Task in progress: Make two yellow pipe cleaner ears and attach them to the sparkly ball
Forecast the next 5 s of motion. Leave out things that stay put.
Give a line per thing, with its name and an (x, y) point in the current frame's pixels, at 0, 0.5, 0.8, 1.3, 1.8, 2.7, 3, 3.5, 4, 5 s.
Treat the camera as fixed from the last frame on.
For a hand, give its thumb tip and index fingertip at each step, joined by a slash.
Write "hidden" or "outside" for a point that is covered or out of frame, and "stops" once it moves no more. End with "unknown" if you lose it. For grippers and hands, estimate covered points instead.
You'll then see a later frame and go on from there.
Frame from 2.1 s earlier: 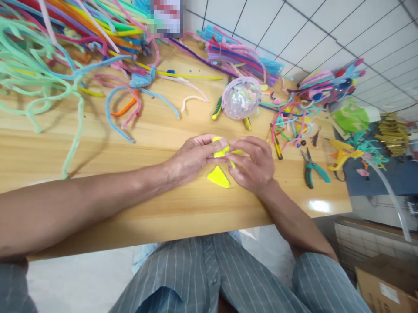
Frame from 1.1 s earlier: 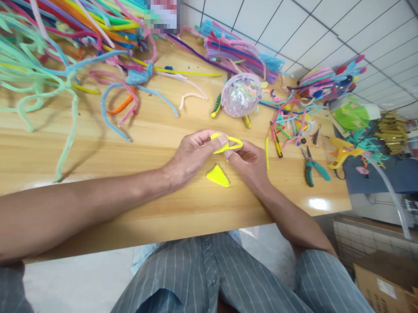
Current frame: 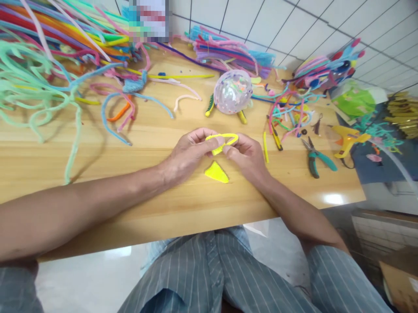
yellow pipe cleaner ear with open loop: (222, 143) (232, 133) (241, 128) (225, 149) (221, 150) (225, 152) (230, 148) (230, 142) (220, 150) (217, 151)
solid yellow triangular pipe cleaner ear: (216, 173) (216, 173) (227, 171) (216, 146) (216, 151) (216, 153) (217, 147) (208, 145) (212, 152) (208, 153)
left hand: (227, 139)/(219, 143) (232, 157)/(223, 150) (227, 175)/(220, 178) (224, 139)/(222, 145) (221, 143)/(229, 147) (221, 146)/(229, 153) (222, 144)/(221, 144) (220, 134)/(220, 144) (221, 124)/(224, 155) (220, 129)/(228, 151)
right hand: (216, 146)/(228, 152) (234, 137)/(238, 140) (245, 133)/(248, 137) (233, 152)/(237, 155) (228, 151)/(232, 154) (233, 156)/(233, 156) (235, 153)/(234, 152) (236, 148)/(239, 149) (222, 154)/(227, 155) (220, 153)/(226, 154)

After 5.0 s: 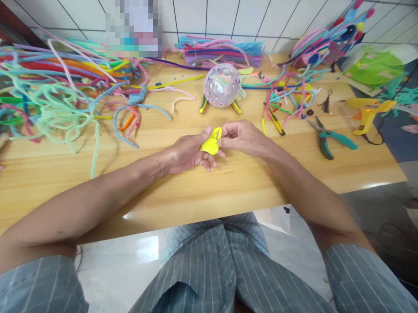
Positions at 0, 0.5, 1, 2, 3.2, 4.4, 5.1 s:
left hand: (212, 122)/(224, 142) (209, 115)/(226, 139) (212, 112)/(221, 141) (221, 119)/(221, 148) (212, 120)/(213, 126) (226, 137)/(214, 144) (225, 140)/(219, 146)
right hand: (215, 144)/(221, 145) (216, 146)/(221, 149) (215, 148)/(219, 151) (216, 150)/(217, 154) (221, 146)/(223, 145) (219, 143)/(227, 142) (220, 144)/(221, 142)

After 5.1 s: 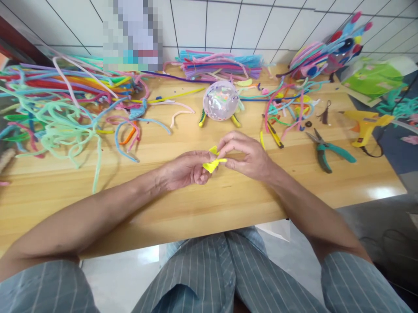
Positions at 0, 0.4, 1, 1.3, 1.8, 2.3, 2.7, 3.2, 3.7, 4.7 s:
yellow pipe cleaner ear with open loop: (213, 163) (216, 158) (215, 159) (215, 160) (214, 160) (212, 162) (210, 160) (209, 157) (212, 155) (211, 152)
left hand: (223, 160)/(218, 163) (225, 159)/(217, 159) (224, 160)/(215, 159) (227, 163)/(214, 159) (222, 159)/(212, 160) (217, 159)/(211, 162) (215, 154)/(210, 156) (216, 146)/(206, 158) (217, 145)/(209, 155) (215, 146)/(210, 152)
right hand: (218, 163)/(219, 160) (216, 157)/(222, 155) (216, 156)/(215, 151) (217, 156)/(216, 152) (215, 157)/(216, 151) (213, 155)/(215, 155) (215, 157)/(212, 156) (217, 156)/(217, 151) (211, 152)/(219, 149) (211, 154)/(219, 154)

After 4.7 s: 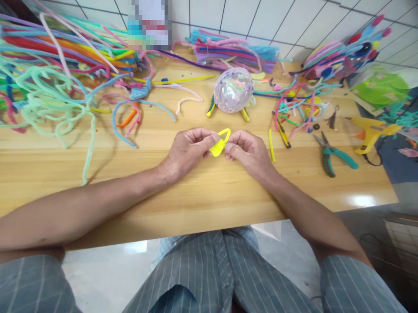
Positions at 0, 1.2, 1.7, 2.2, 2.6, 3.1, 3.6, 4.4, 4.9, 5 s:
yellow pipe cleaner ear with open loop: (219, 144) (223, 143) (225, 144) (223, 143) (223, 144) (227, 143) (227, 140) (218, 142) (220, 145) (221, 145)
left hand: (226, 137)/(219, 144) (232, 140)/(221, 145) (234, 142)/(221, 146) (233, 139)/(221, 148) (234, 143)/(220, 147) (235, 141)/(222, 149) (222, 157)/(220, 145) (228, 139)/(215, 145) (227, 145)/(214, 153) (229, 147)/(216, 154)
right hand: (220, 146)/(228, 148) (219, 146)/(230, 147) (223, 146)/(232, 148) (223, 144)/(229, 145) (219, 148)/(231, 147) (222, 144)/(233, 146) (227, 138)/(234, 145) (224, 143)/(222, 138) (227, 143)/(219, 136) (227, 144)/(218, 139)

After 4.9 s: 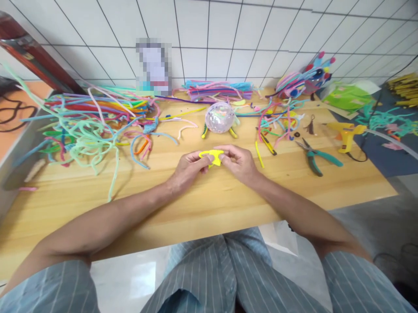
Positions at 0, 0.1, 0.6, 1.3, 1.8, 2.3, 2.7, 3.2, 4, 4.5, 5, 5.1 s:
yellow pipe cleaner ear with open loop: (214, 157) (215, 158) (217, 159) (219, 163) (214, 154) (214, 156) (214, 156) (214, 152) (215, 148) (213, 134) (217, 122) (218, 120)
left hand: (218, 157)/(210, 164) (219, 158)/(211, 165) (219, 158)/(214, 163) (222, 162)/(216, 166) (216, 152)/(212, 158) (217, 153)/(212, 162) (215, 154)/(213, 156) (214, 151)/(210, 154) (215, 145)/(208, 151) (213, 127)/(206, 139) (208, 101)/(206, 128) (210, 99)/(208, 126)
right hand: (219, 155)/(213, 151) (219, 156)/(212, 153) (211, 168)/(208, 151) (213, 171)/(210, 160) (215, 161)/(215, 149) (213, 158)/(220, 165) (213, 154)/(216, 160) (217, 153)/(219, 148) (225, 136)/(223, 156) (219, 109)/(224, 136) (222, 89)/(223, 125) (224, 86)/(224, 123)

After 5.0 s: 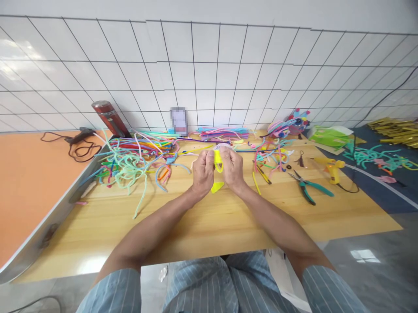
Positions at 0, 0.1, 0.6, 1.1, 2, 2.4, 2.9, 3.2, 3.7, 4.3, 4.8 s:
yellow pipe cleaner ear with open loop: (218, 161) (219, 159) (218, 161) (218, 160) (223, 167) (223, 164) (226, 161) (233, 163) (233, 168) (231, 170) (228, 177)
left hand: (213, 149)/(211, 163) (214, 149)/(213, 163) (213, 150)/(214, 163) (213, 152)/(215, 166) (221, 156)/(218, 171) (217, 155)/(219, 172) (225, 155)/(223, 169) (236, 167)/(230, 175) (239, 170)/(230, 177) (231, 165)/(227, 177) (229, 165)/(226, 176)
right hand: (220, 145)/(223, 162) (222, 143)/(223, 161) (222, 146)/(222, 163) (223, 148)/(222, 162) (224, 151)/(224, 165) (227, 150)/(226, 165) (236, 151)/(228, 162) (235, 164)/(232, 161) (236, 166)/(234, 167) (232, 168)/(232, 168) (229, 173)/(229, 173)

